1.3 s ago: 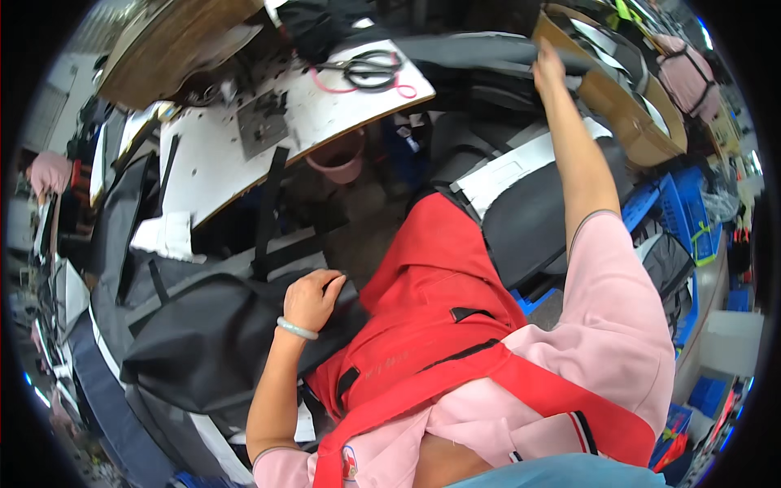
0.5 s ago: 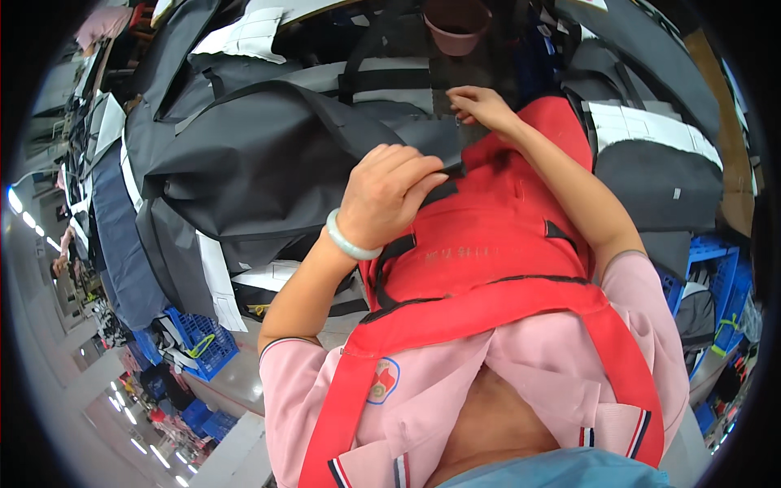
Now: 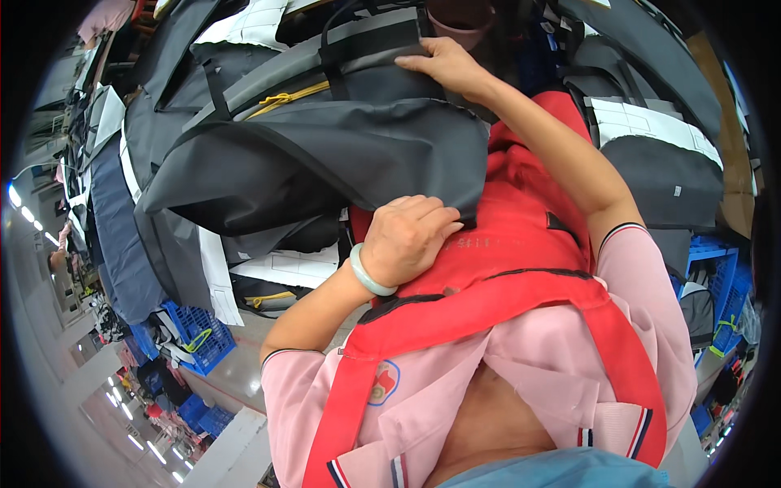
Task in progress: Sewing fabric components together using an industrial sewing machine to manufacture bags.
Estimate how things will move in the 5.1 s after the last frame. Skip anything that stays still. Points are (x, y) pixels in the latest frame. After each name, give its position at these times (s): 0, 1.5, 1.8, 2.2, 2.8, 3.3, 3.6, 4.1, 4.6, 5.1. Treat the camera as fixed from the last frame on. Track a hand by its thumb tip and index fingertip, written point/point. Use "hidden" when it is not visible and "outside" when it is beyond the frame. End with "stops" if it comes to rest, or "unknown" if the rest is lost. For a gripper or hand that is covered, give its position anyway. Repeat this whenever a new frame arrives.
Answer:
dark gray bag piece with white lining: (323, 152) (333, 146) (338, 62) (355, 35) (359, 41) (391, 151) (374, 152) (454, 147) (463, 144) (483, 130)
left hand: (453, 228)/(453, 220) outside outside outside outside (287, 147)/(287, 163) (341, 112)/(345, 116) (357, 71)/(360, 61) (446, 89)/(452, 72) (472, 62)/(474, 68)
right hand: (397, 63)/(398, 63) (383, 79)/(378, 65) outside outside outside (515, 63)/(517, 58) (424, 55)/(407, 43) (456, 68)/(467, 76) (459, 58)/(476, 70) (521, 59)/(523, 66)

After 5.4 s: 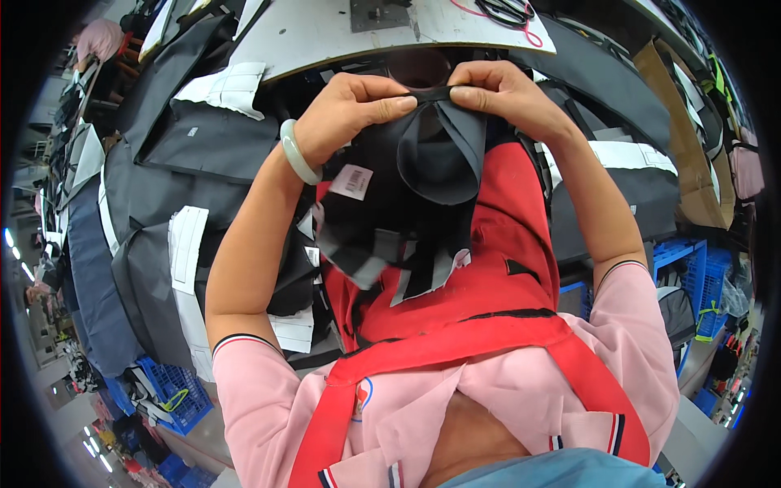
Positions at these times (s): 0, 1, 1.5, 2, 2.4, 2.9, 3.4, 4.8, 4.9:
dark gray bag piece with white lining: (409, 183) (390, 69) (396, 61) (423, 123) (420, 145) (424, 157) (392, 96) (496, 192) (505, 191)
black scissors with pink cord: (503, 10) (503, 10) (503, 10) (492, 4) (454, 76) (435, 88) (475, 3) (483, 5) (483, 5)
left hand: (409, 101)/(415, 106) outside outside (374, 51)/(384, 52) (370, 49)/(373, 42) (376, 45)/(376, 38) outside (548, 270)/(555, 260) (550, 269)/(560, 255)
right hand: (452, 103)/(450, 105) outside outside (510, 11)/outside (450, 99)/(452, 82) (429, 119)/(437, 98) (481, 13)/(487, 1) (477, 198)/(483, 180) (487, 197)/(496, 180)

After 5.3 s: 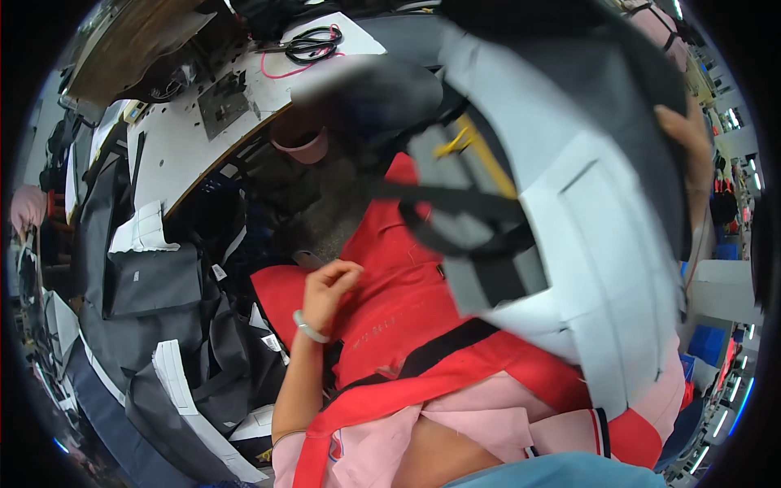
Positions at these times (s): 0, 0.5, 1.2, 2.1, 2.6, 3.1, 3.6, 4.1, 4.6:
dark gray bag piece with white lining: (574, 171) (466, 30) (471, 53) stops
dark gray bag piece with white lining: (149, 281) (149, 281) (149, 281) (149, 281) (156, 279) (154, 287) (160, 290) (250, 325) (223, 351)
left hand: (355, 275)/(360, 272) (376, 277)/(380, 275) (378, 259)/(383, 257) (230, 331)/(229, 321) (176, 285)/(182, 281) (180, 315)/(184, 311) (165, 298)/(166, 296) (339, 323)/(358, 331) (249, 362)/(258, 351)
right hand: (651, 122)/(639, 85) (464, 54)/(463, 58) (378, 227)/(370, 225) (379, 216)/(374, 214) (376, 220)/(372, 219) (349, 236)/(345, 236) (307, 253)/(300, 254) (178, 346)/(170, 321) (258, 357)/(234, 358)

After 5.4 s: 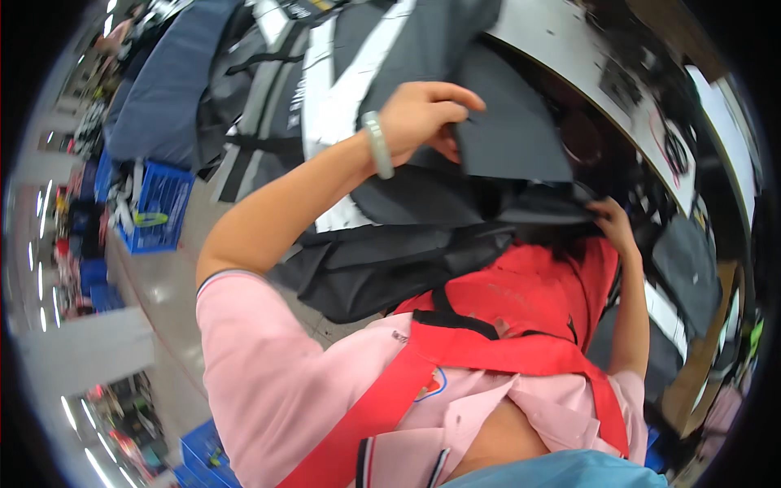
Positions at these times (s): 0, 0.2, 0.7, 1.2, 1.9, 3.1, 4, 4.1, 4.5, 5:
dark gray bag piece with white lining: (476, 159) (494, 150) (498, 175) (569, 133) (561, 122) (498, 128) (514, 197) (544, 235) (573, 281) (597, 278)
left hand: (465, 114)/(479, 110) (458, 92)/(472, 90) (538, 136)/(547, 128) (631, 76)/(629, 67) (620, 57)/(618, 50) (553, 264)/(553, 262) (496, 177)/(437, 165) (511, 243)/(476, 233) (564, 242)/(577, 248) (642, 249)/(669, 211)
right hand: (599, 222)/(591, 209) (585, 186)/(582, 168) (521, 139)/(513, 130) (653, 104)/(627, 89) (631, 77)/(613, 74) (527, 74)/(521, 75) (587, 204)/(567, 189) (621, 212)/(606, 199) (625, 302)/(610, 285) (625, 242)/(634, 238)

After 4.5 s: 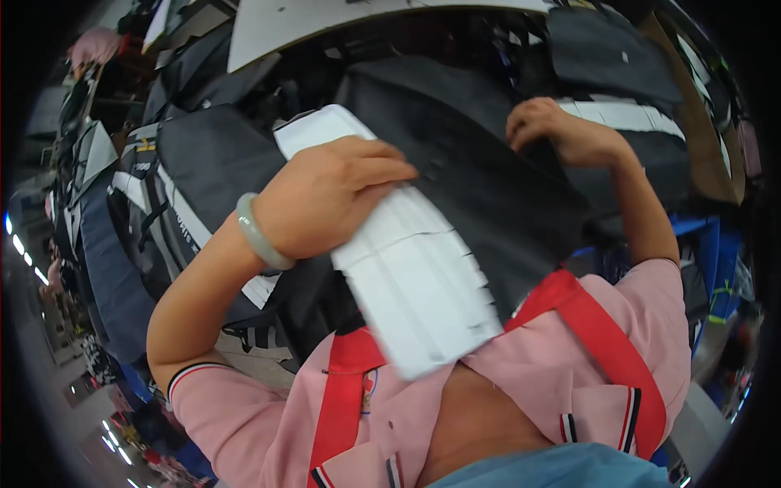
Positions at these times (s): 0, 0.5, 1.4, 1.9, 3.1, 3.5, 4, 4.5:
dark gray bag piece with white lining: (451, 195) (421, 196) (376, 66) (372, 55) (363, 62) (379, 72) (368, 53) (367, 50)
left hand: (382, 185)/(405, 174) (444, 119)/(446, 44) outside outside (379, 1)/outside outside outside outside
right hand: (557, 154)/(522, 153) (422, 131)/(451, 108) outside outside (392, 93)/(386, 84) outside outside outside

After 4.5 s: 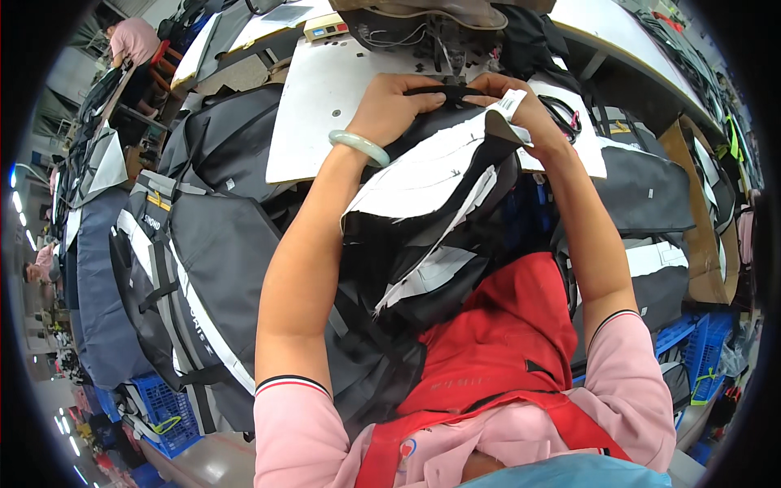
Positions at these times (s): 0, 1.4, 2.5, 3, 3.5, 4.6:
dark gray bag piece with white lining: (427, 207) (446, 251) (499, 323) (560, 288) (565, 304) (557, 320)
left hand: (440, 100)/(443, 91) (443, 151)/(445, 139) (595, 233)/(586, 216) (427, 257)/(428, 239) (444, 318)/(446, 305) (487, 275)/(496, 255)
right hand: (466, 104)/(464, 99) (509, 144)/(502, 139) (520, 352)/(543, 289) (709, 271)/(710, 259) (649, 227)/(647, 214) (543, 255)/(540, 235)

